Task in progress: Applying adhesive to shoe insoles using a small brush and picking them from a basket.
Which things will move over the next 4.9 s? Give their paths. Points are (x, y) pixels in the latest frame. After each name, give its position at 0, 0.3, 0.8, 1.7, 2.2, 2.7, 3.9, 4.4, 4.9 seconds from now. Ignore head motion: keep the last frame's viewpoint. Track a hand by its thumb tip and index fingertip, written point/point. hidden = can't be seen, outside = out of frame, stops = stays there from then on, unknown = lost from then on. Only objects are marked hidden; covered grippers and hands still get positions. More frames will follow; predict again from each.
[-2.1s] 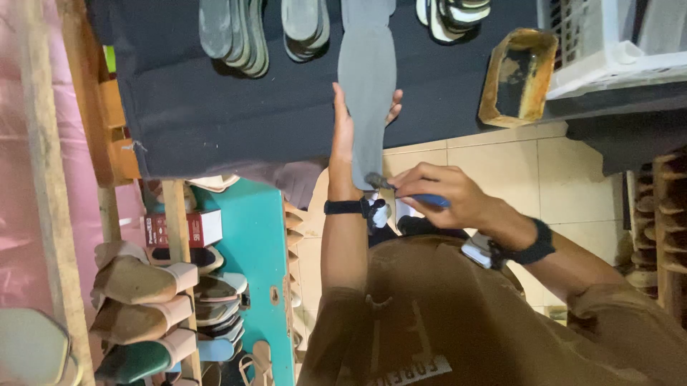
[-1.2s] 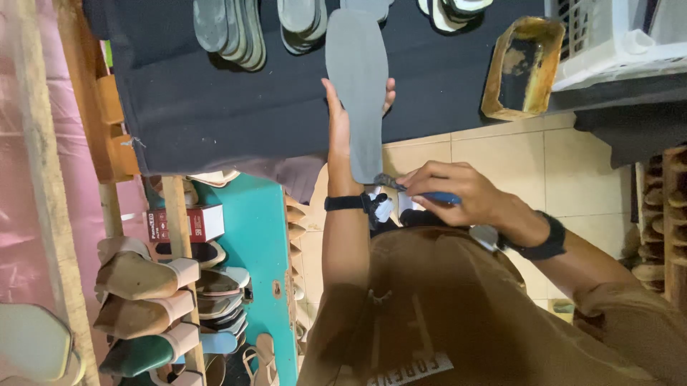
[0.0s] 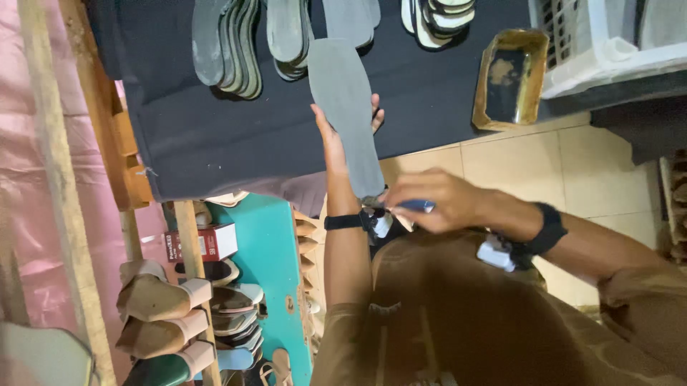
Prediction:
grey insole: (347, 114) (349, 113) (347, 110) (342, 112) (339, 112) (338, 108) (341, 107) (352, 103) (360, 107)
blue-handled glue brush: (399, 204) (392, 164) (414, 162) (414, 196) (415, 203) (419, 201) (399, 193) (362, 121) (347, 156)
left hand: (310, 107)/(351, 87) (314, 105)/(360, 89) (310, 102)/(352, 83) (306, 107)/(346, 87) (303, 110)/(347, 86) (303, 108)/(344, 85) (306, 105)/(353, 84) (319, 93)/(366, 83) (329, 88)/(378, 87)
right hand: (400, 215)/(391, 206) (387, 176)/(381, 166) (409, 170)/(403, 164) (408, 204)/(404, 200) (414, 212)/(409, 209) (417, 211)/(413, 207) (399, 204)/(394, 202) (360, 130)/(358, 124) (345, 164)/(342, 161)

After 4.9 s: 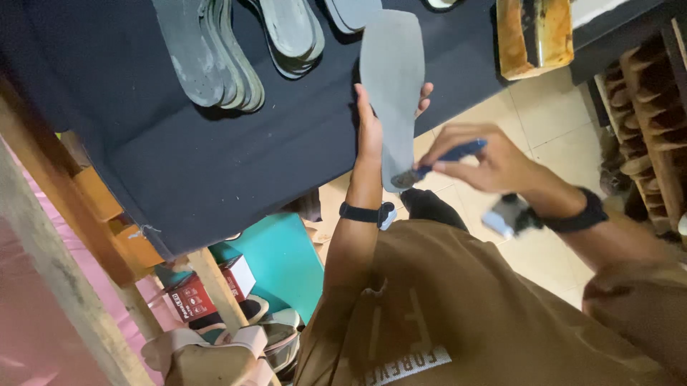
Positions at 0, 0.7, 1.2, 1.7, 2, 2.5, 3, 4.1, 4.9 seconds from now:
grey insole: (394, 96) (401, 97) (401, 105) (398, 107) (397, 110) (399, 116) (415, 130) outside outside
blue-handled glue brush: (440, 161) (451, 171) (454, 202) (536, 109) (584, 12) (548, 14) (554, 12) stops
left hand: (355, 83)/(409, 70) (362, 80)/(423, 72) (358, 82)/(420, 69) (358, 85)/(417, 72) (359, 84)/(419, 75) (362, 89)/(419, 81) (379, 97)/(439, 91) (385, 91)/(405, 60) (329, 129)/(332, 122)
right hand: (435, 170)/(426, 167) (446, 181)/(439, 175) (451, 211)/(445, 207) (527, 114)/(536, 102) (573, 23)/(586, 2) (511, 63)/(538, 21) (507, 107)/(524, 66) outside outside

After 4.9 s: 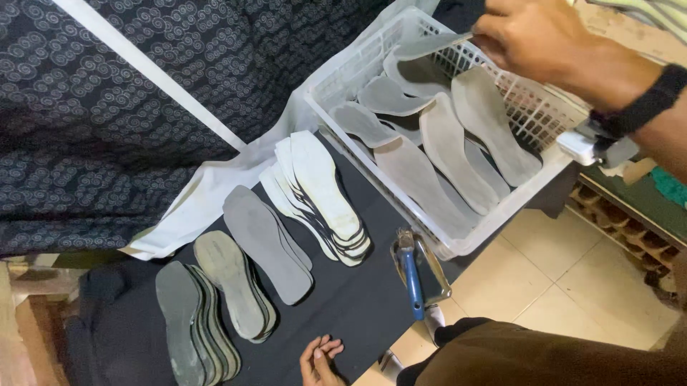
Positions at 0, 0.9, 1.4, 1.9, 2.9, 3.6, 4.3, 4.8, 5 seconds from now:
grey insole: (429, 46) (423, 63) (427, 63) hidden hidden hidden hidden hidden hidden
grey insole: (266, 244) (266, 244) (266, 244) (266, 244) (257, 243) (268, 244) (270, 372) (317, 378) (325, 346)
left hand: (315, 350)/(318, 340) (309, 352)/(313, 342) (318, 346)/(321, 335) (330, 364)/(335, 354) outside outside outside/(292, 382) (325, 385)/(331, 339) (319, 374)/(342, 324)
right hand: (477, 49)/(477, 36) (466, 80)/(465, 76) (480, 72)/(464, 48) unknown

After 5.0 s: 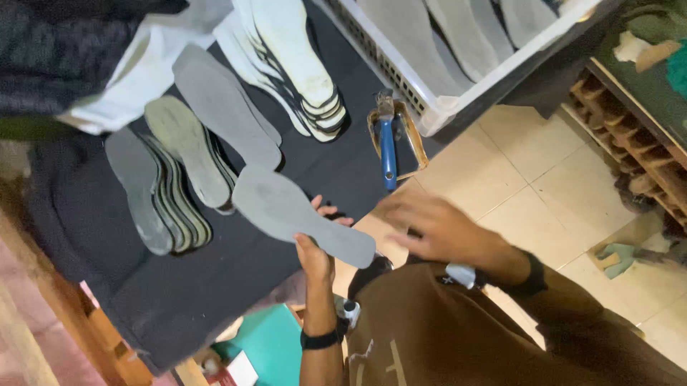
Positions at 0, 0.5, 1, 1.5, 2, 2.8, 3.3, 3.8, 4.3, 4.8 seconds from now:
blue-handled glue brush: (388, 143) (398, 136) (393, 143) (433, 150) (426, 160) (451, 171) (438, 175) (425, 164) (401, 174) (327, 218)
grey insole: (301, 217) (320, 197) (314, 202) (312, 205) (320, 205) (321, 205) (320, 204) (325, 201) (333, 206) (327, 207)
left hand: (293, 239)/(320, 202) (294, 219)/(327, 189) (294, 222)/(322, 192) (294, 228)/(322, 196) (300, 228)/(330, 199) (296, 225)/(327, 198) (291, 222)/(327, 199) (294, 218)/(338, 208) (299, 219)/(334, 202) (294, 219)/(326, 201)
right hand: (390, 252)/(387, 228) (411, 190)/(394, 169) (407, 184)/(386, 167) (432, 178)/(429, 164) (423, 171)/(421, 163) (437, 171)/(447, 164) (430, 178)/(430, 172) (429, 173)/(427, 166) (395, 179)/(391, 169) (331, 231)/(317, 226)

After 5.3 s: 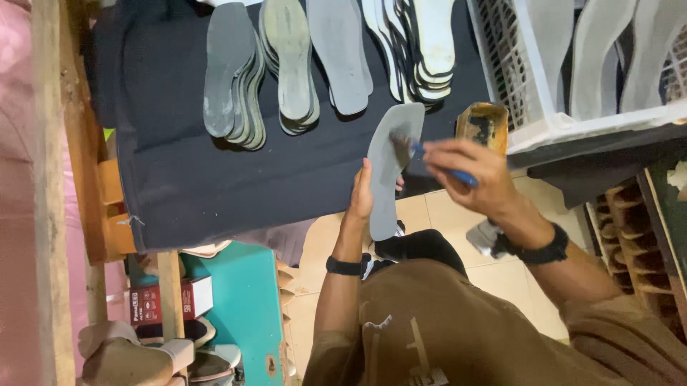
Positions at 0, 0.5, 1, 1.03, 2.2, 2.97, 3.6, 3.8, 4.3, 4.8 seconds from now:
blue-handled glue brush: (434, 159) (419, 188) (414, 201) (416, 202) (445, 168) (440, 192) (441, 190) (450, 171) (455, 162) (439, 161)
left hand: (363, 160)/(394, 161) (357, 158)/(392, 160) (357, 158)/(392, 161) (358, 158)/(392, 162) (357, 157)/(392, 168) (357, 158)/(391, 169) (359, 159)/(394, 171) stops
right hand: (429, 177)/(425, 165) (415, 201)/(411, 190) (414, 206)/(408, 199) (414, 208)/(410, 201) (443, 180)/(442, 172) (436, 203)/(435, 195) (436, 197)/(436, 191) (446, 176)/(445, 172) (451, 165)/(449, 161) (433, 166)/(430, 163)

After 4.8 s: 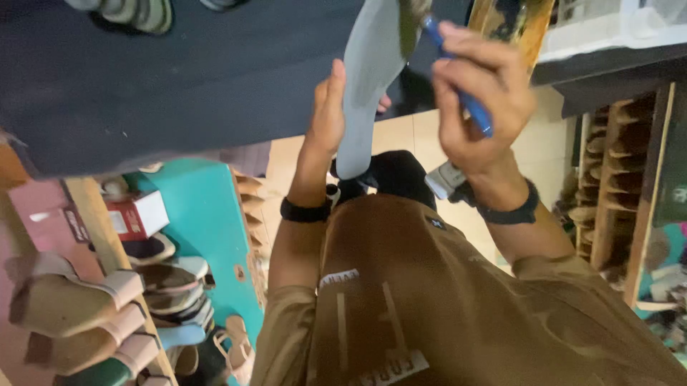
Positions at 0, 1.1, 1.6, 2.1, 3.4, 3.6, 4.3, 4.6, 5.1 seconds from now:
blue-handled glue brush: (452, 66) (398, 141) (371, 176) (379, 126) (387, 118) (375, 160) (389, 145) (393, 174) (396, 178)
grey insole: (371, 77) (370, 59) (365, 59) (365, 58) (372, 47) stops
left hand: (333, 64)/(381, 82) (332, 47)/(375, 55) (328, 50)/(373, 49) (325, 50)/(373, 46) (328, 48)/(377, 51) (326, 50)/(376, 50) (336, 56)/(380, 51) (333, 56)/(368, 44) (330, 58)/(364, 47)
right hand: (439, 74)/(437, 68) (397, 143)/(392, 145) (370, 181)/(367, 180) (380, 133)/(376, 134) (383, 132)/(377, 130) (375, 172)/(370, 169) (390, 155)/(384, 152) (392, 179)/(388, 177) (391, 184)/(391, 183)

